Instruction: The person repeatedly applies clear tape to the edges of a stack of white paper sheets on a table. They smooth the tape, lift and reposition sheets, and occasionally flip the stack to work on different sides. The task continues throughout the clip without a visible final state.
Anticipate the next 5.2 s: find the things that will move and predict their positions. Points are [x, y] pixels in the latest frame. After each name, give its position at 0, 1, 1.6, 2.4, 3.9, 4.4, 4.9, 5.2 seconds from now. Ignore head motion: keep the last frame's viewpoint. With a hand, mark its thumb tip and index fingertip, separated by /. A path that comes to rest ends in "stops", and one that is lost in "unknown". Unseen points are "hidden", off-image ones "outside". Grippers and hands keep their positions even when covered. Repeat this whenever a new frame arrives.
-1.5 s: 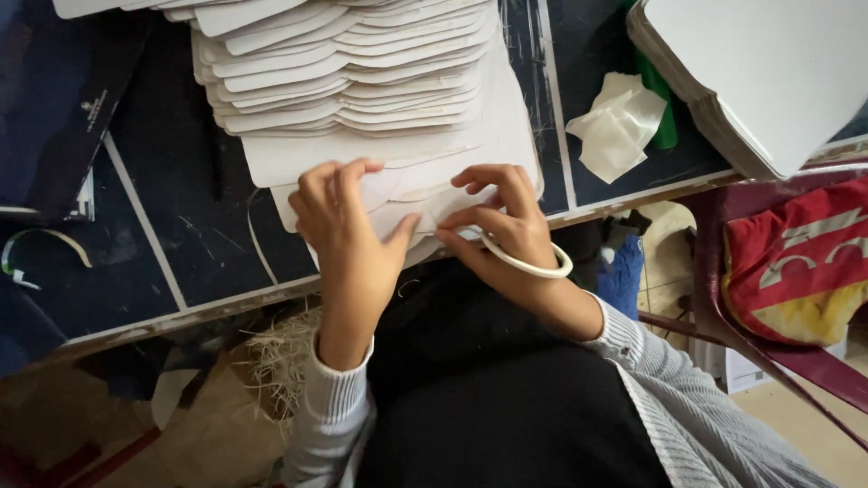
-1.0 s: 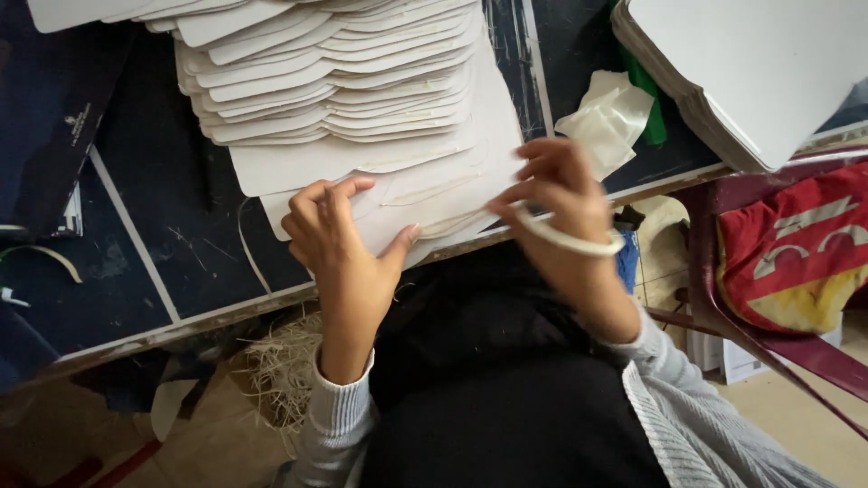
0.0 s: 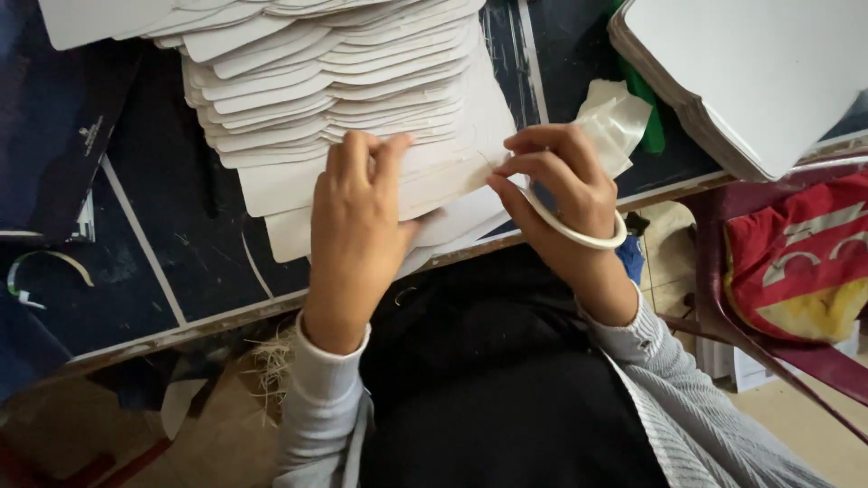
thin white tape roll: [575, 217] [589, 188] [555, 204] [492, 246] [549, 267] [515, 272] [577, 232] [598, 240]
white die-cut paper sheet: [400, 187] [375, 147] [341, 173] [349, 152] hidden hidden hidden hidden
white die-cut paper sheet: [454, 221] [454, 221] [454, 221] [379, 197] [396, 183] [374, 188] stops
white die-cut paper sheet: hidden hidden hidden hidden [417, 219] [399, 221] [416, 215] [381, 225]
left hand: [441, 216]/[401, 141] [365, 105]/[380, 122] [453, 174]/[416, 121] [385, 216]/[341, 160] [443, 196]/[409, 142] [425, 245]/[372, 196] [445, 235]/[396, 180] [464, 247]/[460, 189]
right hand: [492, 170]/[504, 171] [481, 123]/[499, 122] [482, 156]/[489, 135] [405, 216]/[414, 215] [468, 233]/[473, 227] [430, 242]/[439, 240] [505, 197]/[522, 200] [513, 195]/[524, 196]

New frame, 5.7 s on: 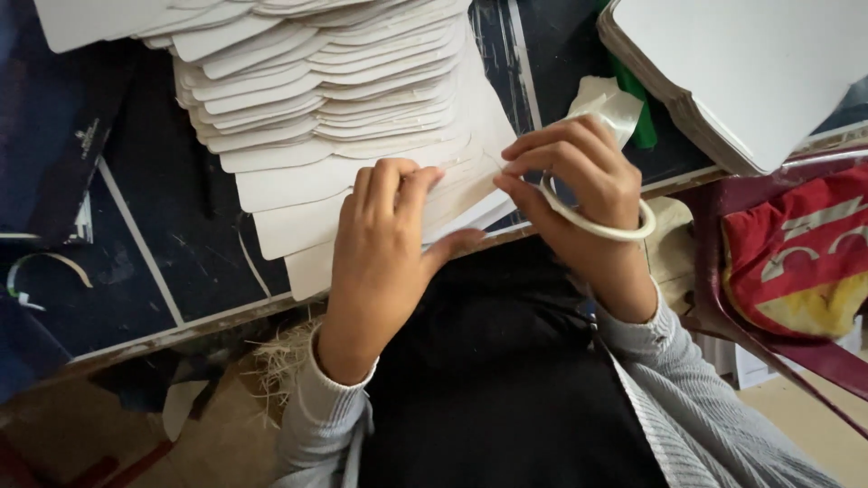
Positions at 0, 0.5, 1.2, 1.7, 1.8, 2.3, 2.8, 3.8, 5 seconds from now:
thin white tape roll: [598, 209] [598, 196] [593, 194] [589, 194] [589, 195] [597, 193] [560, 202] [605, 216] [624, 139]
stack of taped white sheets: [319, 70] [319, 70] [319, 70] [319, 70] [319, 70] [319, 70] [319, 70] [319, 70] outside
white die-cut paper sheet: [353, 217] [352, 212] [358, 212] [361, 215] [360, 216] [407, 179] [400, 177] [360, 174] [315, 172]
left hand: [490, 236]/[439, 170] [458, 201]/[441, 169] [488, 192]/[480, 172] [496, 192]/[478, 176] [498, 191]/[479, 174] [365, 189]/[395, 153] [429, 212]/[412, 150] [450, 196]/[426, 116] [402, 112]/[412, 83]
right hand: [494, 171]/[511, 174] [484, 161]/[509, 162] [481, 170]/[506, 167] [483, 166]/[499, 166] [484, 165]/[499, 165] [486, 161]/[507, 158] [485, 169]/[492, 164] [540, 165]/[546, 162] [541, 94]/[598, 24]

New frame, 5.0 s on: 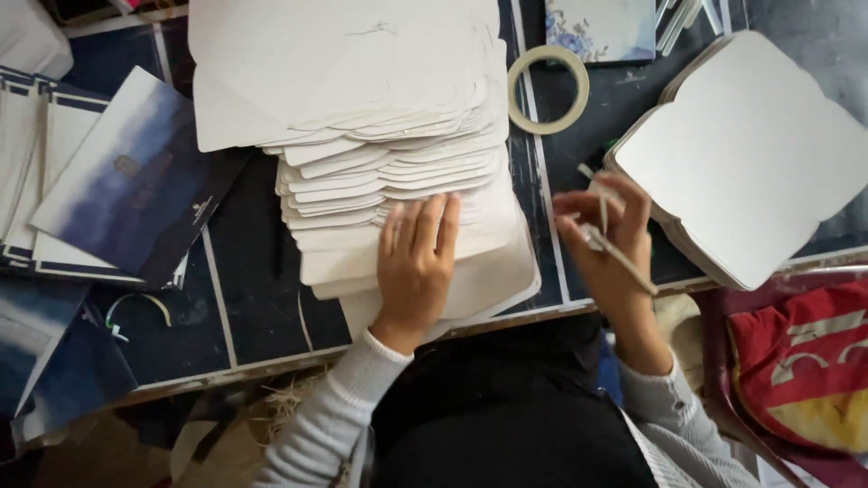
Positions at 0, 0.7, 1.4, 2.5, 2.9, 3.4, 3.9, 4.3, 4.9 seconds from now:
thin white tape roll: [618, 259] [540, 81] [553, 13] [617, 187] [598, 253] [594, 288] [645, 254] [623, 288] [661, 283]
stack of taped white sheets: [373, 115] [359, 68] [396, 49] [427, 186] [412, 179] [415, 229] [441, 252] [460, 256] [440, 237]
left hand: [446, 218]/[455, 199] [374, 120]/[339, 19] [325, 46]/outside [334, 254]/[140, 160] [346, 280]/[138, 149] [215, 234]/[88, 191] [275, 353]/[170, 199] [378, 334]/[231, 208] [320, 373]/[206, 243]
right hand: [555, 217]/[599, 176] outside [458, 19]/outside [561, 178]/[688, 38] [527, 241]/[674, 114] [546, 301]/[660, 149] [587, 264]/[727, 111] [552, 272]/[670, 153] [483, 308]/[552, 94]

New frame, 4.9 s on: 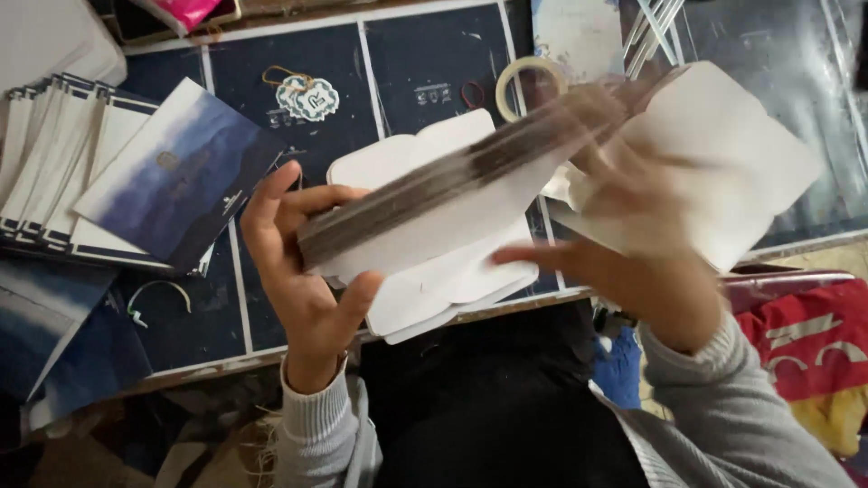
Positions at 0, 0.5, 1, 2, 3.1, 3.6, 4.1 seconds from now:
thin white tape roll: [637, 224] [652, 223] [617, 239] [652, 256] [764, 319] [600, 249] [560, 253]
stack of taped white sheets: [461, 190] [453, 184] [476, 243] [466, 236] [484, 232] [458, 212] [415, 212]
left hand: [375, 274]/[288, 173] [314, 257]/[294, 204] [408, 305]/[255, 170] [359, 268]/[309, 204] [367, 244]/[323, 208] [388, 257]/[299, 181] [358, 244]/[304, 197]
right hand: [492, 268]/[544, 79] [573, 259]/[751, 136] [563, 283]/[649, 142] [575, 236]/[726, 172] [657, 285]/[860, 172] [555, 250]/[651, 151] [506, 248]/[584, 192]

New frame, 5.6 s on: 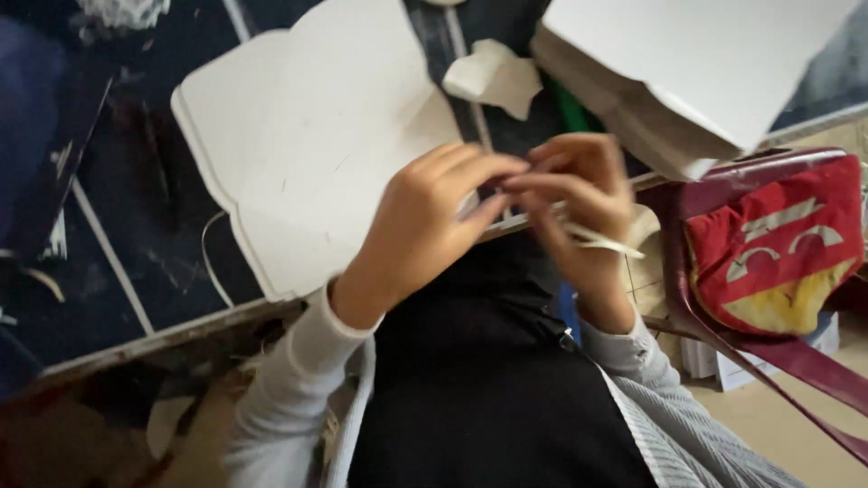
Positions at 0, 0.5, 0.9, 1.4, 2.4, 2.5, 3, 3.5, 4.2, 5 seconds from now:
thin white tape roll: [597, 239] [469, 257] [478, 243] [466, 246] [508, 203] [508, 205] [505, 205] [485, 189] [474, 178] [475, 213]
white die-cut paper sheet: [325, 149] [325, 149] [325, 149] [325, 149] [315, 151] [316, 150] [295, 141] [263, 123] [262, 114] [279, 105]
left hand: [509, 197]/[523, 173] [373, 255]/[367, 248] [362, 232]/[325, 196] [354, 238]/[337, 231] [369, 237]/[333, 230] [374, 234]/[336, 225] [408, 181]/[411, 156] [383, 189]/[366, 150] [312, 176]/[307, 133] [397, 164]/[351, 119]
right hand: [524, 188]/[510, 185] [395, 236]/[397, 228] [405, 214]/[416, 220] [395, 222]/[407, 232] [434, 186]/[450, 188] [436, 188]/[451, 188] [427, 169]/[441, 161] [410, 148]/[413, 152] [391, 146]/[394, 139] [406, 168]/[414, 167]

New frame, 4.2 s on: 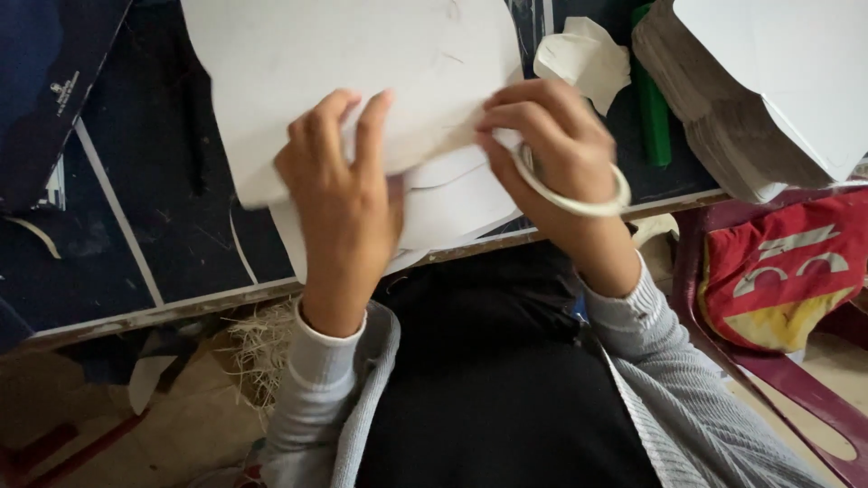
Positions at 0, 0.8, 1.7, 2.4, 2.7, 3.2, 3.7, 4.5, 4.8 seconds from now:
thin white tape roll: [572, 179] [564, 218] [549, 209] [582, 169] [618, 169] [582, 178] [585, 189] [563, 173] [536, 142]
white die-cut paper sheet: [353, 75] [362, 63] [359, 46] [359, 46] [359, 46] [359, 46] [359, 46] [312, 11] outside
white die-cut paper sheet: [434, 203] [434, 203] [411, 191] [398, 186] [382, 177] [356, 180] [361, 180] [383, 119] [373, 92]
left hand: [369, 147]/[379, 99] [458, 144]/[424, 87] [421, 189]/[362, 130] [484, 152]/[424, 96] [500, 161]/[486, 115] [466, 171]/[450, 137] [373, 156]/[414, 123] [337, 84]/[350, 64] [344, 132]/[320, 45]
right hand: [478, 128]/[485, 121] [489, 155]/[500, 156] [459, 172]/[472, 164] [514, 131]/[529, 135] [513, 127]/[533, 134] [467, 148]/[490, 152] [465, 151]/[491, 156] [479, 108]/[488, 117] [453, 115]/[464, 104]

